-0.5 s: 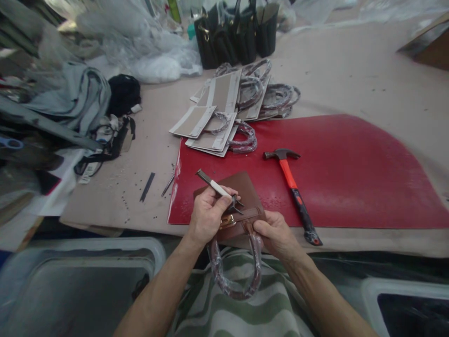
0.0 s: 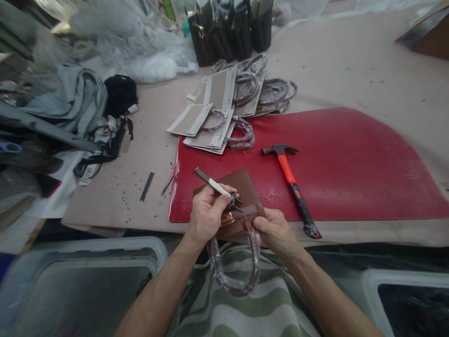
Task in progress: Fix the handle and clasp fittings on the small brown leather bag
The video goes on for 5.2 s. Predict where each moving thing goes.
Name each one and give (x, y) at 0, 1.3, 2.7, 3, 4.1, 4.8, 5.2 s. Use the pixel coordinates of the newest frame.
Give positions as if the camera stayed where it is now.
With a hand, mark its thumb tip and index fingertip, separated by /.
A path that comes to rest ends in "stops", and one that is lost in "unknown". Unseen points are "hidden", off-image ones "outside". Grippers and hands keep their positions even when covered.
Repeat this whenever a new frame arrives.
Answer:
small brown leather bag with handle: (232, 203) (228, 196) (225, 197) (223, 196) (219, 183) stops
metal punch tool with white wrap: (215, 185) (210, 204) (225, 240) (224, 241) (228, 183) (235, 189) (237, 185)
left hand: (233, 192)/(231, 191) (230, 212)/(230, 207) (238, 229)/(238, 224) (237, 229)/(238, 224) (234, 188)/(237, 185) (238, 194)/(242, 192) (239, 194)/(244, 191)
right hand: (255, 220)/(251, 228) (251, 226)/(247, 235) (248, 224)/(247, 233) (247, 223)/(244, 230) (242, 202)/(241, 205) (294, 194)/(297, 187) (280, 181)/(284, 178)

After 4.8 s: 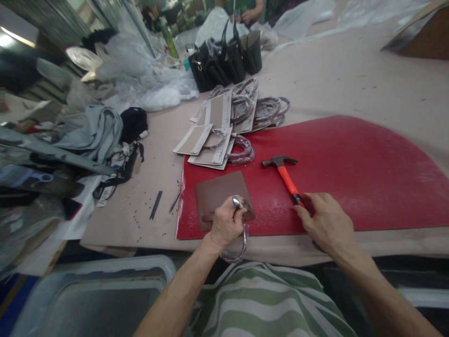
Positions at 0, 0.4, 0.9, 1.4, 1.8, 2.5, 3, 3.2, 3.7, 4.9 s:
small brown leather bag with handle: (222, 198) (222, 198) (222, 198) (222, 198) (222, 198) (228, 197) (224, 198) (223, 199) (227, 204) (233, 200)
metal punch tool with white wrap: (237, 203) (239, 199) (242, 197) (242, 202) (246, 198) (209, 188) (180, 211) (184, 212) (192, 214) (195, 201)
claw hammer with red and black handle: (294, 193) (289, 195) (336, 208) (302, 220) (309, 193) (309, 197) stops
left hand: (240, 208)/(244, 206) (242, 208)/(246, 204) (242, 208)/(247, 205) (243, 208)/(247, 206) (243, 208)/(247, 207) (220, 194)/(222, 191) (190, 212)/(193, 208) (194, 212)/(196, 209) (201, 218)/(205, 213) (206, 206)/(209, 203)
right hand: (297, 205)/(300, 198) (282, 193)/(285, 189) (306, 197)/(315, 214) (298, 216)/(315, 224) (303, 192)/(307, 199) (250, 216)/(247, 205) (250, 207)/(247, 201) (234, 215)/(231, 207) (228, 252)/(228, 258) (237, 245)/(234, 234)

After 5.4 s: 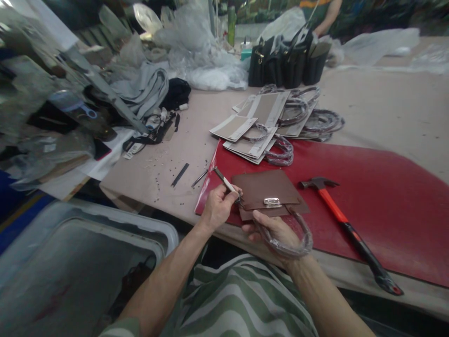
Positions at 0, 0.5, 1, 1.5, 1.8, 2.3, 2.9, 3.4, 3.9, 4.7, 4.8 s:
small brown leather bag with handle: (269, 195) (276, 205) (272, 212) (256, 199) (253, 203) (253, 204) stops
metal punch tool with white wrap: (227, 183) (226, 189) (226, 199) (210, 192) (209, 195) (209, 206) (212, 210) (213, 209) (210, 209) (216, 219) (217, 222)
left hand: (237, 193)/(241, 191) (238, 197)/(242, 197) (240, 209)/(241, 208) (222, 198)/(226, 200) (221, 202)/(223, 203) (222, 212)/(225, 209) (225, 215)/(227, 214) (224, 216)/(227, 214) (224, 216)/(227, 215) (227, 225)/(230, 222) (228, 227)/(231, 224)
right hand: (252, 213)/(248, 210) (253, 231)/(249, 221) (253, 241)/(249, 234) (238, 229)/(237, 233) (232, 230)/(232, 234) (234, 233)/(233, 238) (236, 232)/(236, 237) (234, 235)/(236, 243) (239, 240)/(243, 254) (235, 240)/(235, 246) (235, 241)/(234, 244)

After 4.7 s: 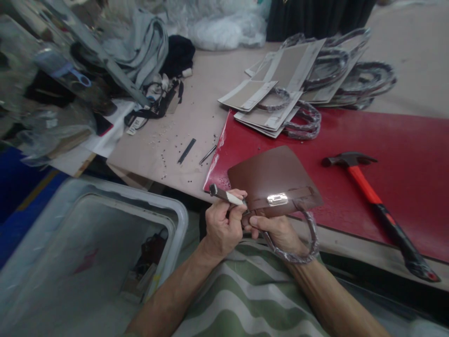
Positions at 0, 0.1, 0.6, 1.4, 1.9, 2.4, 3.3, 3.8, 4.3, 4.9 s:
small brown leather bag with handle: (273, 185) (273, 185) (277, 184) (290, 169) (287, 171) stops
metal punch tool with white wrap: (228, 197) (230, 200) (236, 244) (245, 184) (249, 175) (256, 178) (261, 176) (258, 177) (262, 174) (245, 171)
claw hammer with red and black handle: (375, 201) (375, 201) (375, 201) (375, 201) (375, 201) (375, 201) hidden hidden (380, 197) (385, 204)
left hand: (241, 204)/(244, 200) (241, 205)/(245, 202) (246, 226)/(250, 222) (254, 188)/(260, 185) (255, 181)/(259, 179) (258, 183)/(263, 180) (258, 183)/(265, 182) (257, 184)/(264, 182) (259, 184)/(265, 181) (252, 178)/(257, 174)
right hand: (250, 219)/(249, 224) (249, 219)/(248, 223) (252, 221)/(255, 231) (259, 198)/(263, 210) (274, 204)/(266, 200) (335, 230)/(326, 234) unknown

